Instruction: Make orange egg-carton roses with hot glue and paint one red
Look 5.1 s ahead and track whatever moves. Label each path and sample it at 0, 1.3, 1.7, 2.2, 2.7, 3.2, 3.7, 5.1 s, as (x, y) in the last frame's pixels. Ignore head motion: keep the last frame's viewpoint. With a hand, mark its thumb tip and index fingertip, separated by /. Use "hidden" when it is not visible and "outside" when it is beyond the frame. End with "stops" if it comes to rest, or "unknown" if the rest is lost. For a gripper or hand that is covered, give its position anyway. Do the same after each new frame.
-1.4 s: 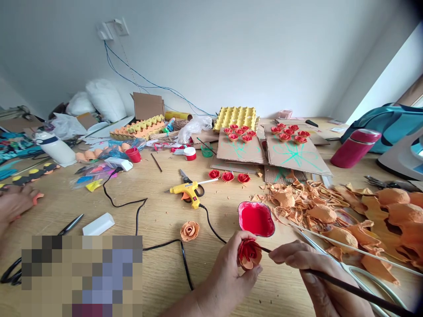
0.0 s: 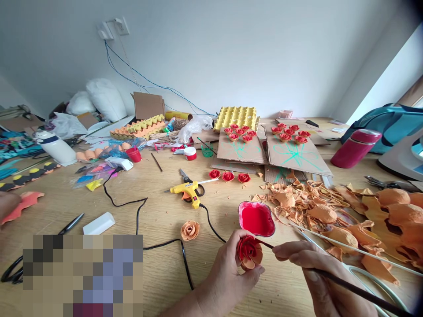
red-painted egg-carton rose: (249, 252) (248, 250) (248, 249) (249, 252) (248, 249) (246, 246) (244, 243) (246, 247)
long dark paintbrush: (325, 274) (327, 274) (329, 269) (329, 267) (330, 266) (320, 275) (317, 276) (313, 235)
left hand: (261, 272)/(256, 246) (262, 270)/(253, 244) (264, 269)/(254, 244) (265, 273)/(256, 245) (264, 268)/(254, 244) (267, 263)/(251, 242) (267, 259)/(250, 240) (258, 267)/(250, 239)
right hand: (303, 270)/(288, 263) (307, 269)/(289, 265) (297, 266)/(285, 261) (304, 263)/(289, 257) (308, 261)/(295, 260) (297, 271)/(286, 267) (295, 272)/(284, 266) (287, 239)/(279, 235)

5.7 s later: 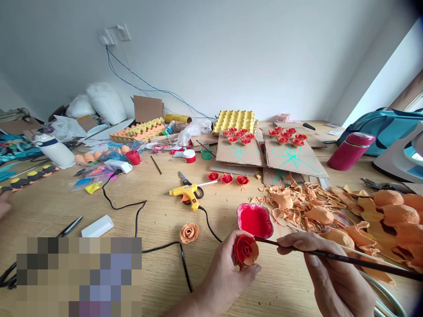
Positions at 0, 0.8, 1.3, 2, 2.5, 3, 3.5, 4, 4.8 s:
long dark paintbrush: (330, 255) (333, 268) (332, 270) (340, 253) (320, 238) (320, 230) (327, 270) (329, 274) (328, 275)
left hand: (259, 270)/(253, 244) (259, 275)/(255, 251) (266, 272)/(254, 248) (266, 268)/(251, 243) (262, 271)/(254, 243) (265, 271)/(253, 246) (273, 267)/(255, 247) (272, 265)/(255, 246) (265, 266)/(252, 245)
right hand: (308, 255)/(293, 251) (299, 259)/(285, 259) (294, 264)/(283, 260) (301, 249)/(289, 245) (286, 239)/(279, 235) (287, 237)/(281, 234) (302, 266)/(286, 263) (296, 267)/(283, 260) (300, 270)/(286, 264)

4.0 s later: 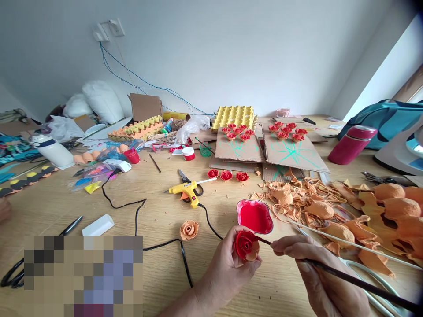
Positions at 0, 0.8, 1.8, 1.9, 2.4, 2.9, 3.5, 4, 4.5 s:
red-painted egg-carton rose: (247, 246) (246, 245) (246, 245) (245, 245) (245, 245) (245, 244) (243, 242) (241, 240) (244, 242)
long dark paintbrush: (329, 269) (327, 270) (317, 280) (320, 276) (329, 274) (334, 263) (327, 268) (333, 261) (337, 253)
left hand: (272, 260)/(255, 242) (265, 262)/(252, 240) (262, 264)/(251, 240) (261, 263)/(251, 240) (261, 263)/(250, 240) (263, 262)/(250, 240) (263, 258)/(248, 236) (262, 256)/(244, 233) (261, 260)/(249, 233)
right hand: (296, 262)/(283, 255) (299, 265)/(285, 259) (288, 269)/(275, 270) (290, 267)/(276, 267) (294, 269)/(282, 267) (298, 263)/(288, 257) (294, 262)/(282, 257) (301, 254)/(290, 252) (293, 242)/(282, 239)

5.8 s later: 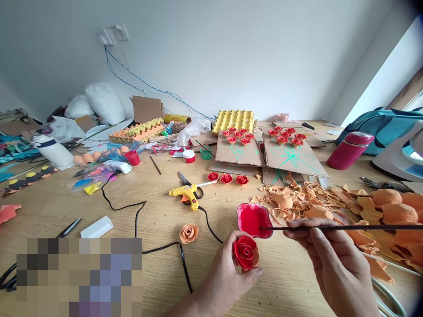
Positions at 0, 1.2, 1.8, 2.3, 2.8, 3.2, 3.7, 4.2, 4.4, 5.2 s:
red-painted egg-carton rose: (247, 253) (254, 268) stops
long dark paintbrush: (338, 227) (328, 221) (307, 223) (303, 226) (307, 225) (323, 219) (321, 220) (322, 220) (324, 220) (327, 219)
left hand: (259, 273)/(251, 246) (259, 297)/(258, 254) (249, 252)/(254, 253) (257, 260)/(258, 265) (250, 257)/(252, 267) (237, 239)/(240, 248) (223, 223)/(225, 226) (229, 225)/(229, 234) (225, 223)/(227, 229) (246, 246)/(244, 247)
right hand: (311, 228)/(302, 224) (319, 226)/(309, 220) (305, 227)/(295, 225) (302, 230)/(293, 229) (307, 232)/(298, 230) (319, 224)/(309, 221) (318, 225)/(306, 219) (317, 224)/(306, 220) (319, 224)/(309, 220) (320, 223)/(312, 219)

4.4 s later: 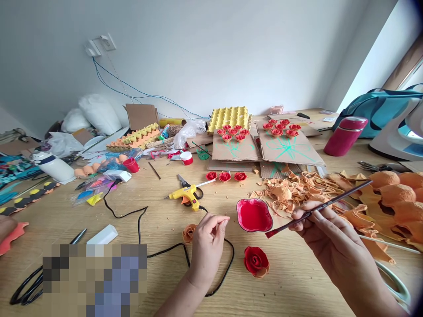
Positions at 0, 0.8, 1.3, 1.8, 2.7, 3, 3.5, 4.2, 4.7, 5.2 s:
red-painted egg-carton rose: (256, 262) (256, 262) (256, 262) (259, 260) (253, 254) (251, 250) (249, 243) (244, 238) (241, 236) (240, 235)
long dark paintbrush: (319, 208) (321, 207) (320, 207) (329, 204) (314, 220) (319, 218) (339, 223) (332, 238) (331, 237) (329, 242)
left hand: (225, 220)/(227, 226) (246, 240)/(245, 241) (272, 310)/(257, 249) (263, 286)/(260, 242) (263, 280)/(257, 246) (265, 277)/(257, 241) (254, 264)/(252, 233) (255, 255)/(247, 230) (254, 250)/(243, 227) (254, 247)/(240, 225)
right hand: (314, 213)/(305, 209) (315, 211)/(307, 208) (315, 210)/(308, 207) (319, 210)/(311, 206) (286, 225)/(277, 223) (287, 224)/(279, 224) (315, 226)/(302, 222) (302, 236)/(286, 231) (304, 238)/(288, 236) (307, 243)/(288, 242)

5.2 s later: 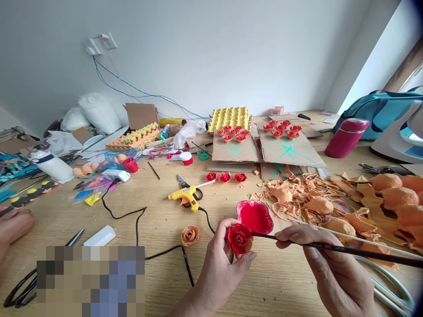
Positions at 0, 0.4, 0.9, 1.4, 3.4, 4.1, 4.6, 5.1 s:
red-painted egg-carton rose: (240, 239) (239, 238) (240, 238) (240, 239) (229, 230) (236, 231) (229, 229) (229, 228)
long dark paintbrush: (332, 247) (331, 261) (334, 259) (336, 264) (336, 237) (333, 223) (329, 214) (341, 209)
left hand: (254, 250)/(240, 228) (256, 252)/(240, 228) (255, 252)/(240, 228) (255, 254)/(241, 229) (249, 236)/(233, 219) (247, 243)/(238, 222) (240, 242)/(242, 232) (240, 240)/(239, 227)
right hand: (309, 248)/(290, 246) (297, 260)/(284, 255) (298, 261)/(285, 256) (299, 261)/(285, 258) (308, 238)/(288, 233) (296, 227)/(285, 225) (315, 222)/(301, 222) (332, 212)/(321, 211)

